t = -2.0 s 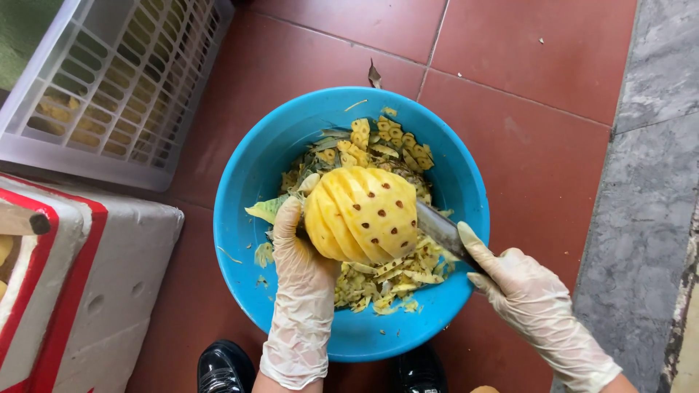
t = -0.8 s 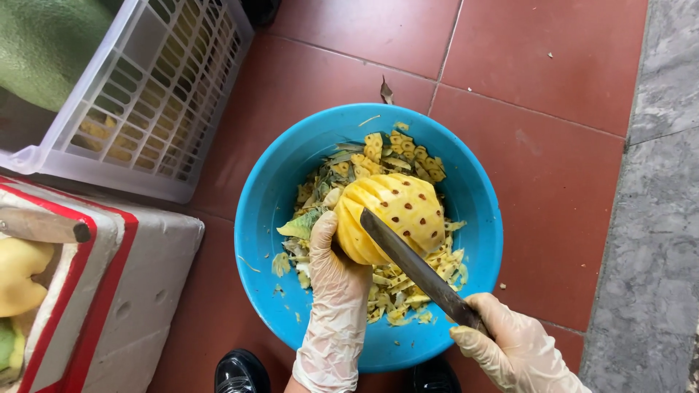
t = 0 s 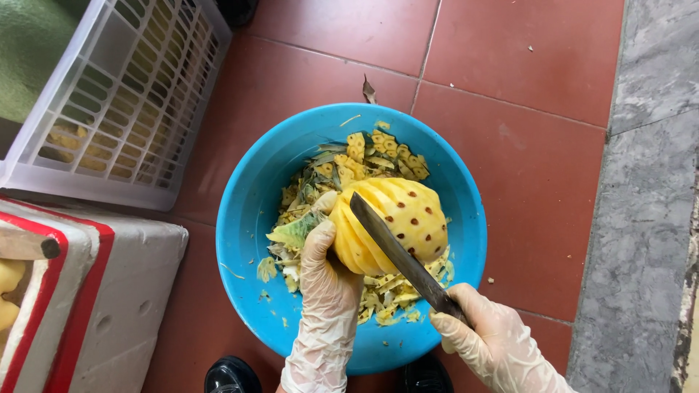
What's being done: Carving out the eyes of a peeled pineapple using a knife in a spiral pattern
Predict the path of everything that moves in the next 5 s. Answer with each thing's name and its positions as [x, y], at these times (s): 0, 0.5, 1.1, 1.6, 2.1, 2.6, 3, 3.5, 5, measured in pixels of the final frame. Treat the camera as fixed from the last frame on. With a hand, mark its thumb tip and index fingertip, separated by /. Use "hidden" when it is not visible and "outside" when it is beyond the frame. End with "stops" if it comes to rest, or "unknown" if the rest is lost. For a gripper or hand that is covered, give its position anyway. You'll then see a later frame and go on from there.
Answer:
peeled pineapple: [387, 225] [393, 226] [383, 226] [385, 228] [395, 235] [400, 235] [404, 239] [378, 223] [366, 224]
knife with dark blade: [413, 269] [415, 259] [445, 274] [439, 275] [439, 266] [443, 268] [436, 247] [407, 285] [440, 289]
left hand: [329, 232]/[335, 215] [343, 235]/[341, 201] [326, 224]/[330, 211] [327, 224]/[332, 206] [341, 231]/[346, 214] [344, 237]/[351, 224] [359, 244]/[352, 212] [328, 233]/[326, 219] [316, 214]/[326, 208]
right hand: [437, 316]/[443, 316] [433, 308]/[425, 311] [477, 310]/[445, 331] [472, 307]/[442, 339] [469, 294]/[430, 341] [475, 302]/[436, 339] [465, 276]/[426, 330] [431, 335]/[435, 346] [464, 344]/[468, 326]

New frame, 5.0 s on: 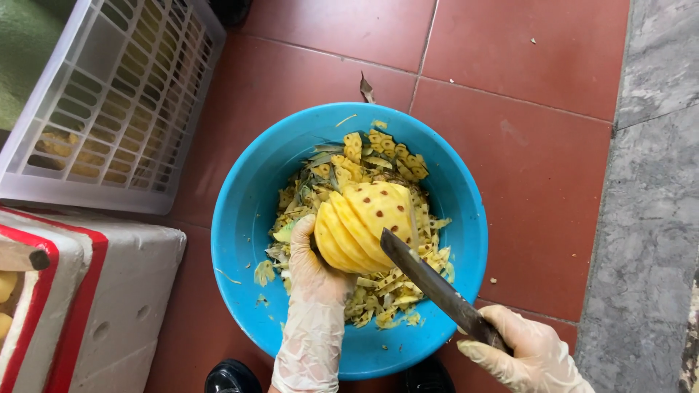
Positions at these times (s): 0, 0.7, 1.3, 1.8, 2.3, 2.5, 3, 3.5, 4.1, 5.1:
peeled pineapple: [366, 227] [368, 229] [375, 227] [389, 238] [390, 241] [390, 243] [389, 243] [390, 246] [394, 240] [371, 231]
knife with dark blade: [442, 293] [440, 295] [427, 277] [468, 329] [464, 286] [463, 286] [462, 288] [456, 282] [456, 281] [428, 287]
left hand: [314, 217]/[325, 210] [314, 216]/[321, 211] [317, 213]/[324, 206] [343, 217]/[345, 214] [338, 222]/[347, 216] [339, 222]/[348, 216] [338, 221]/[347, 216] [339, 222]/[345, 217] [343, 223]/[349, 217] [310, 233]/[319, 218]
right hand: [467, 349]/[471, 330] [470, 349]/[474, 339] [457, 337]/[455, 327] [482, 365]/[460, 350] [509, 345]/[480, 376] [507, 339]/[479, 374] [505, 340]/[480, 374] [495, 335]/[473, 370] [484, 346]/[456, 355] [451, 348]/[455, 333]

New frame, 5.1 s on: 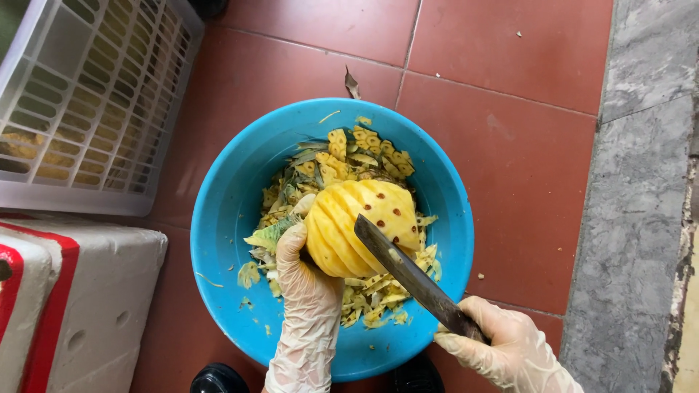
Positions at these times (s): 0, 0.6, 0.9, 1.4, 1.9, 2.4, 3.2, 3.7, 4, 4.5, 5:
peeled pineapple: [360, 228] [364, 231] [367, 231] [365, 230] [365, 228] [373, 232] [393, 245] [363, 231] [365, 232] [365, 234] [343, 229]
knife with dark blade: [419, 284] [415, 288] [413, 277] [444, 273] [438, 274] [435, 266] [434, 251] [437, 272] [436, 269] [477, 259] [415, 289]
left hand: [298, 231]/[307, 215] [299, 240]/[316, 216] [312, 255]/[311, 199] [305, 225]/[318, 200] [306, 222]/[318, 198] [312, 228]/[320, 219] [337, 244]/[342, 208] [313, 239]/[316, 197] [313, 239]/[323, 213] [319, 236]/[316, 207] [288, 228]/[298, 218]
right hand: [443, 344]/[446, 328] [440, 355]/[441, 354] [440, 346]/[431, 352] [474, 335]/[442, 350] [468, 329]/[439, 365] [458, 322]/[431, 350] [457, 295]/[421, 342] [475, 323]/[440, 367] [480, 320]/[443, 337] [514, 329]/[490, 290] [447, 351]/[453, 345]

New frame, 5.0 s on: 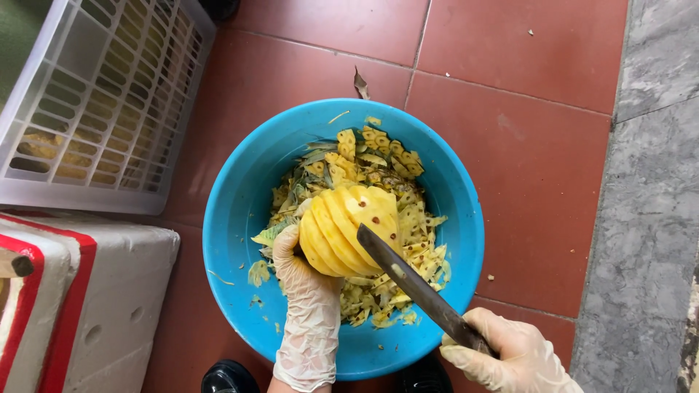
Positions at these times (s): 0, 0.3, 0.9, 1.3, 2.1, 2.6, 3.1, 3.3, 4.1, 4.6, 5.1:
peeled pineapple: [348, 230] [349, 231] [355, 238] [365, 242] [368, 239] [371, 240] [385, 250] [388, 252] [377, 239] [376, 240] [387, 249]
knife with dark blade: [421, 290] [419, 291] [415, 289] [416, 288] [450, 286] [447, 286] [447, 270] [442, 260] [458, 270] [458, 273] [455, 259]
left hand: [294, 230]/[303, 219] [295, 231]/[302, 223] [297, 235]/[305, 226] [301, 236]/[313, 223] [310, 228]/[318, 222] [313, 227]/[322, 221] [329, 232]/[339, 225] [333, 232]/[340, 227] [319, 244]/[329, 236] [318, 246]/[327, 236] [340, 257]/[344, 211]
right hand: [452, 353]/[459, 347] [450, 349]/[456, 347] [444, 350]/[450, 349] [441, 356]/[443, 356] [492, 345]/[451, 344] [490, 342]/[450, 341] [478, 320]/[444, 367] [475, 302]/[440, 355] [497, 324]/[457, 331] [496, 330]/[462, 307] [495, 310]/[449, 318]

